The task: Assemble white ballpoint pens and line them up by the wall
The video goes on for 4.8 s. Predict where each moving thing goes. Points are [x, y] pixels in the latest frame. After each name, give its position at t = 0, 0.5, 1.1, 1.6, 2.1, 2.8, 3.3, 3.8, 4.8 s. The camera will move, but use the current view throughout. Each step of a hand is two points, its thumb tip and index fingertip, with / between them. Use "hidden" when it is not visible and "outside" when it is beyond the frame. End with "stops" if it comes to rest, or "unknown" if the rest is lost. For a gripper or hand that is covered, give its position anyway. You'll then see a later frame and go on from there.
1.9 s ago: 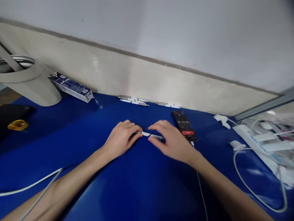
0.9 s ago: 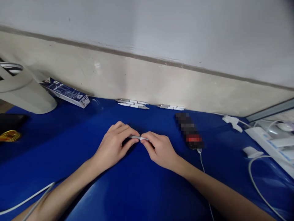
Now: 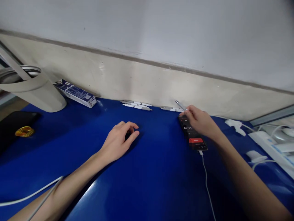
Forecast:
white ballpoint pen with grey grip: [183, 108] [190, 110] [199, 130] [195, 112] [163, 123] [148, 135] [147, 139] [170, 109] [172, 112]
white ballpoint pen with grey grip: [137, 107] [137, 107] [137, 107] [137, 107] [137, 107] [137, 107] [137, 107] [137, 107] [129, 114]
left hand: [138, 132]/[138, 129] [139, 133]/[139, 132] [139, 133]/[139, 135] [139, 134]/[139, 136] [139, 133]/[139, 133] [142, 136]/[141, 131] [142, 139]/[142, 138] [138, 132]/[139, 128] [138, 134]/[135, 138]
right hand: [185, 111]/[185, 115] [194, 114]/[192, 121] [204, 133]/[202, 140] [185, 121]/[180, 126] [161, 125]/[158, 127] [150, 138]/[148, 139] [148, 140]/[146, 144] [171, 110]/[168, 109] [128, 115]/[130, 116]

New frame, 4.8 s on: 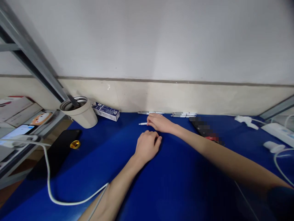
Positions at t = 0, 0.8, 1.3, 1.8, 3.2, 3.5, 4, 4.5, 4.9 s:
white ballpoint pen with grey grip: [148, 123] [181, 133] [177, 132] [174, 135] [165, 139] stops
left hand: [161, 137]/[158, 142] [164, 141]/[158, 148] [169, 144]/[166, 146] [165, 140]/[162, 146] [163, 139]/[160, 139] [163, 139]/[159, 144] [162, 139]/[160, 143] [163, 139]/[162, 138] [163, 139]/[161, 140]
right hand: [148, 124]/[150, 125] [191, 115]/[189, 130] [183, 118]/[181, 133] unknown

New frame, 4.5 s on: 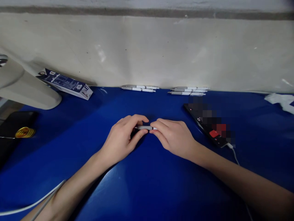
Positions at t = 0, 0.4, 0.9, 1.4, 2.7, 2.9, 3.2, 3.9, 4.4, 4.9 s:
white ballpoint pen with grey grip: [153, 128] [153, 128] [156, 129] [161, 123] [156, 124] [155, 124] [153, 126] [159, 123] [163, 123] [162, 124]
grey pen grip section: hidden hidden [142, 127] [128, 115] [128, 111] [128, 111] [128, 111] [132, 114] hidden hidden
left hand: [147, 129]/[147, 126] [147, 129]/[145, 129] [139, 120]/[136, 131] [125, 113]/[127, 111] [137, 121]/[141, 119] [137, 122]/[141, 120] [141, 125]/[144, 124] [134, 122]/[136, 109] [144, 125]/[150, 115] [138, 124]/[142, 124]
right hand: [152, 131]/[154, 132] [153, 130]/[154, 132] [153, 130]/[153, 131] [160, 124]/[158, 128] [157, 125]/[155, 128] [156, 126]/[155, 128] [156, 128]/[154, 129] [158, 124]/[155, 125] [159, 123]/[156, 125] [159, 123]/[157, 126]

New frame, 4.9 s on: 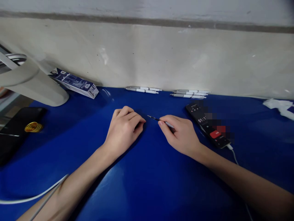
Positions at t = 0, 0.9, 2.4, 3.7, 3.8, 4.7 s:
white ballpoint pen with grey grip: [164, 123] [165, 122] [160, 125] [158, 124] [158, 124] [157, 129]
grey pen grip section: hidden hidden [135, 119] [148, 122] [150, 123] hidden
left hand: [142, 122]/[145, 123] [138, 116]/[141, 116] [138, 125]/[142, 114] [145, 123]/[150, 119] [147, 124]/[152, 120] [151, 129]/[153, 128]
right hand: [162, 122]/[159, 125] [162, 122]/[159, 125] [159, 125]/[157, 127] [159, 127]/[154, 121] [159, 128]/[153, 119] [158, 130]/[157, 132]

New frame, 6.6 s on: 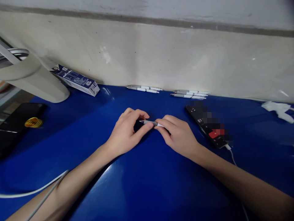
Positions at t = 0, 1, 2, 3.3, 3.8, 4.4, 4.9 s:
white ballpoint pen with grey grip: [157, 124] [164, 126] [158, 128] hidden hidden hidden hidden
white ballpoint pen with grey grip: [143, 90] [143, 90] [143, 90] [138, 89] [140, 115] [150, 121] [154, 124]
left hand: [150, 124]/[148, 122] [154, 128]/[148, 118] [153, 125]/[148, 130] [150, 122]/[148, 124] [132, 111]/[133, 99] [147, 119]/[147, 121] [150, 123]/[144, 128]
right hand: [158, 126]/[155, 127] [159, 126]/[170, 134] [157, 130]/[162, 134] [140, 98]/[138, 90] [145, 113]/[144, 115] [153, 124]/[156, 129] [154, 125]/[157, 130]

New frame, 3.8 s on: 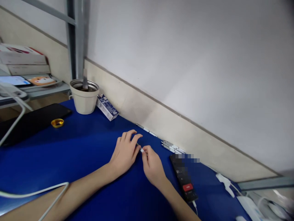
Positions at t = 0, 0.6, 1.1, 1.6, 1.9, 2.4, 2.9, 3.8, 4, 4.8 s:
white ballpoint pen with grey grip: [142, 150] [147, 157] [149, 160] [150, 161] [150, 160] [151, 159] stops
left hand: [138, 145]/[142, 137] [145, 155]/[143, 157] [146, 159]/[139, 162] [146, 160]/[139, 163] [146, 160]/[143, 160] [146, 159]/[146, 157] [147, 157]/[144, 159] [147, 154]/[139, 160] [148, 157]/[144, 157] [149, 157]/[145, 155]
right hand: [144, 150]/[142, 151] [147, 160]/[147, 167] [148, 162]/[147, 167] [149, 162]/[147, 166] [149, 162]/[146, 166] [149, 162]/[147, 165] [149, 163]/[147, 165] [150, 163]/[149, 167] stops

